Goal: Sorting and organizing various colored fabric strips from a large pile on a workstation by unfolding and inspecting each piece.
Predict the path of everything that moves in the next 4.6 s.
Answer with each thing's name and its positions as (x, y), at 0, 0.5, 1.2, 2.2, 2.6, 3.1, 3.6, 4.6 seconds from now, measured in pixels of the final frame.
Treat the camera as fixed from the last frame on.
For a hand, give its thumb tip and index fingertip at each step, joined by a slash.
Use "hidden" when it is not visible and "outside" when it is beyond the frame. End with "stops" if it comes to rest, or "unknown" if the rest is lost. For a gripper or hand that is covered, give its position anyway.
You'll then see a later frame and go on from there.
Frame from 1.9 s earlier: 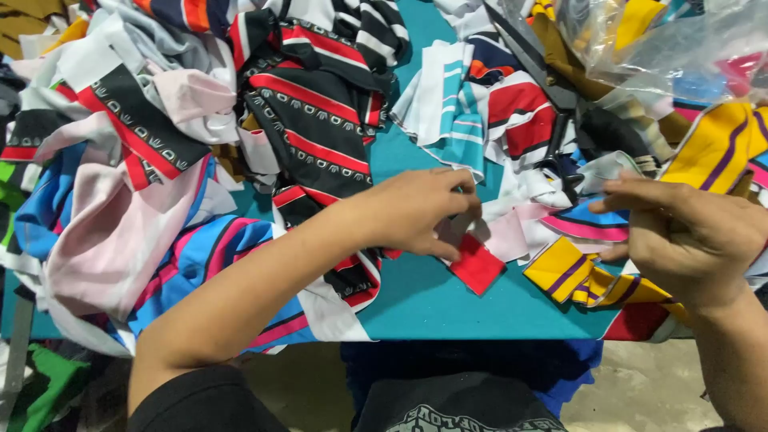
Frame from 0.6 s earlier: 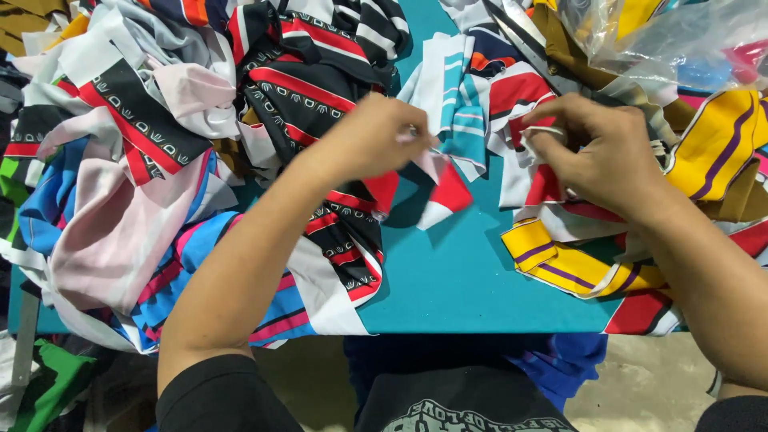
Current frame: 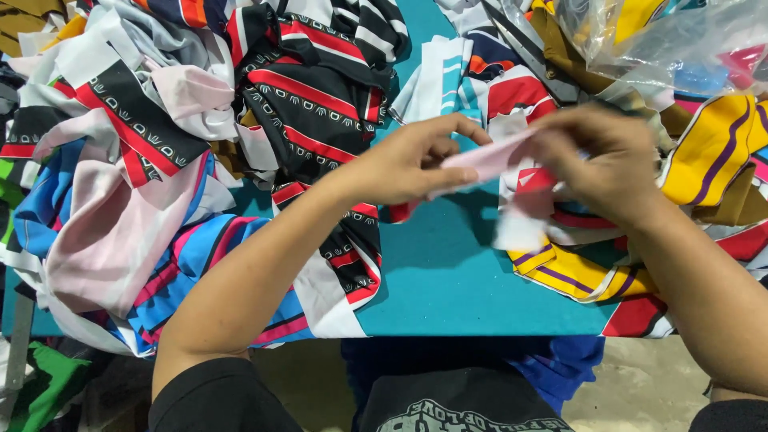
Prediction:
red fabric strip with pink back and white ends: (486, 161) (503, 144) (482, 143) (450, 132) (435, 80) (419, 54) (485, 149) (484, 232)
left hand: (470, 177)/(488, 144) (429, 143)/(436, 156) (469, 156)/(498, 91) (340, 37)/outside (312, 33)/outside outside (481, 169)/(498, 163) (462, 148)/(469, 143)
right hand: (540, 138)/(528, 135) (619, 93)/(646, 51) (516, 179)/(543, 77) (548, 229)/(501, 209) (620, 165)/(600, 191) (669, 101)/(629, 133) (545, 132)/(485, 183) (493, 226)/(495, 249)

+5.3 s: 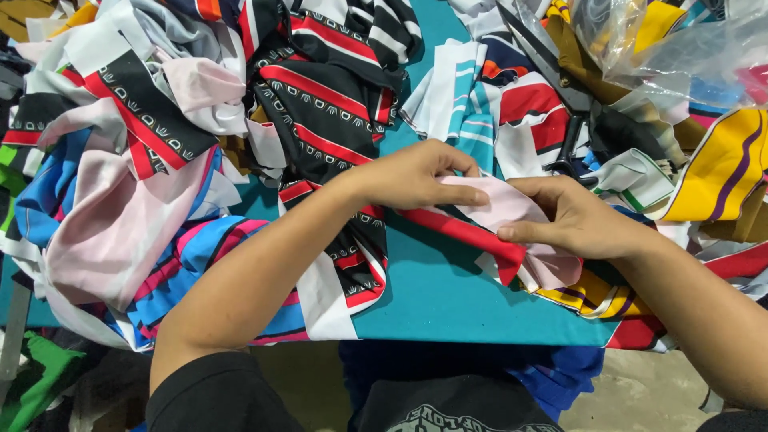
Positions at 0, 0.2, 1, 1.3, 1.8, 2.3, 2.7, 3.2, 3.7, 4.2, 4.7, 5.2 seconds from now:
red fabric strip with pink back and white ends: (494, 218) (495, 209) (502, 197) (499, 182) (496, 171) (496, 189) (496, 202) (437, 117) (435, 92) (462, 171) (462, 178) (461, 182)
left hand: (485, 200)/(480, 208) (477, 181)/(471, 186) (487, 220)/(473, 202) (457, 210)/(466, 216) (480, 228)/(465, 225) (498, 207)/(493, 193) (500, 219)/(487, 201) (411, 78)/(396, 95) (364, 39)/(360, 43) (427, 96)/(437, 95) (495, 178)/(503, 171) (501, 193)/(494, 177)
right hand: (504, 233)/(476, 211) (507, 224)/(489, 212) (520, 170)/(504, 187) (518, 173)/(499, 195) (519, 172)/(505, 185) (515, 200)/(483, 211) (498, 234)/(473, 232) (533, 189)/(519, 168) (543, 163)/(538, 159) (552, 147)/(544, 147) (520, 180)/(506, 175) (521, 179)/(491, 182)

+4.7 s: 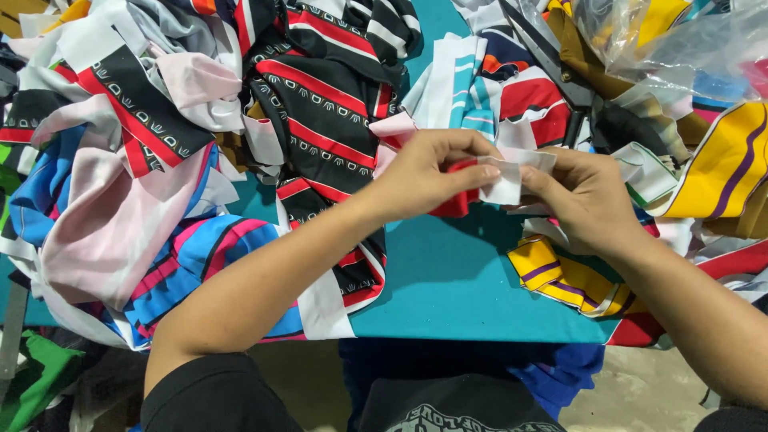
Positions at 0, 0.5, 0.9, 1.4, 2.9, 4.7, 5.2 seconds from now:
red fabric strip with pink back and white ends: (462, 174) (461, 178) (461, 180) (498, 159) (528, 189) (552, 178) (530, 157)
left hand: (496, 174)/(504, 167) (502, 189)/(494, 173) (496, 188)/(485, 166) (456, 168)/(463, 162) (380, 197)/(378, 193) (369, 175)/(345, 183) (327, 129)/(334, 93)
right hand: (521, 176)/(507, 171) (522, 175)/(492, 178) (503, 190)/(483, 185) (607, 134)/(585, 142) (698, 167)/(683, 164) unknown

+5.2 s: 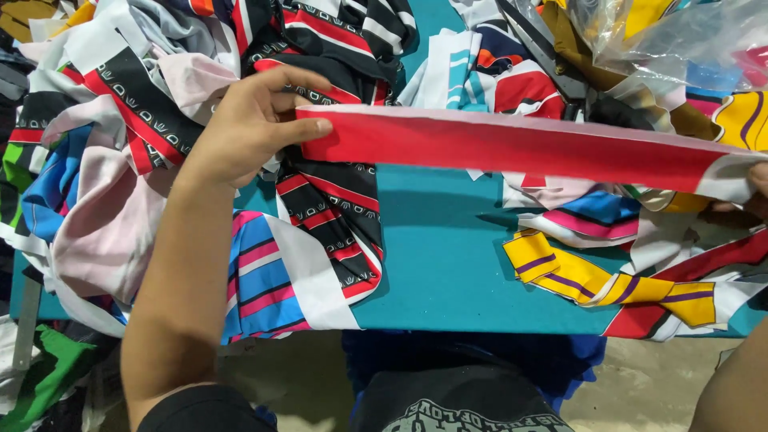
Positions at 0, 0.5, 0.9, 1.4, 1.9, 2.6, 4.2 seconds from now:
red fabric strip with pink back and white ends: (522, 146) (503, 128) (442, 137) (459, 119) (460, 132) (472, 177) (415, 119)
left hand: (323, 122)/(329, 87) (295, 66)/(295, 52) (277, 17)/outside (291, 33)/(285, 31) (256, 69)/(253, 70) (462, 115)/(423, 128) (240, 16)/(237, 10)

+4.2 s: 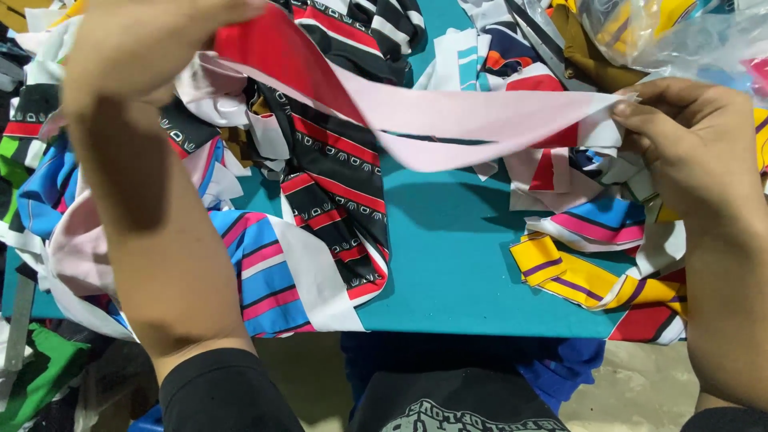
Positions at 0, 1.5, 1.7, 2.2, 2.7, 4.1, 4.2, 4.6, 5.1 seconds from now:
red fabric strip with pink back and white ends: (420, 122) (535, 151) (534, 155) (463, 173) (465, 143) (507, 60) (507, 56) (431, 115) (415, 136)
left hand: (244, 14)/(240, 8) (447, 162)/(455, 149) (449, 178)/(452, 165) (376, 175)/(364, 186) (378, 137)/(377, 148) (263, 23)/outside (262, 17)/outside (255, 7)/outside (236, 26)/(236, 15)
right hand: (616, 107)/(621, 102) (686, 106)/(676, 104) (695, 103)/(683, 94) (604, 144)/(598, 133) (606, 132)/(610, 124) unknown

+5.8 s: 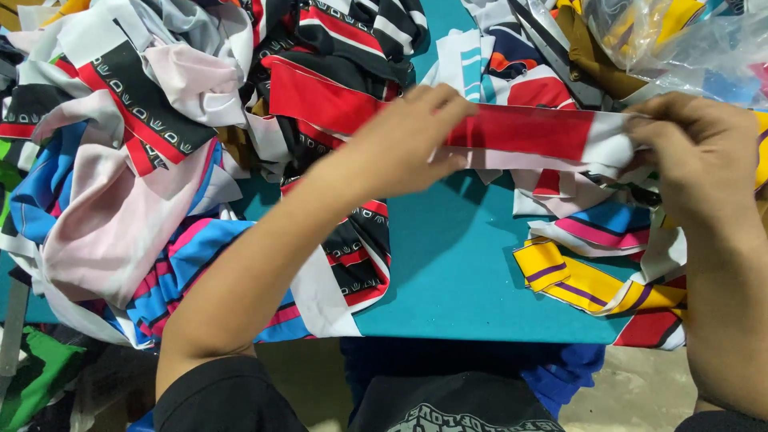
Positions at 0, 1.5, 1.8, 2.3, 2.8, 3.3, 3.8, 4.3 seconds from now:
red fabric strip with pink back and white ends: (478, 128) (419, 142) (424, 143) (427, 144) (428, 143) (420, 147) (537, 178) (552, 154)
left hand: (457, 161)/(470, 112) (509, 161)/(511, 147) (516, 178)/(520, 160) (515, 181)/(524, 156) (515, 189)/(531, 160) (510, 167)/(518, 118) (500, 192)/(509, 167) (467, 170)/(476, 157)
right hand: (644, 123)/(631, 125) (530, 158)/(527, 155) (534, 155)/(526, 149) (540, 149)/(529, 147) (546, 146)/(530, 144) (557, 165)/(549, 160) (689, 139)/(680, 137) (751, 154)/(751, 140)

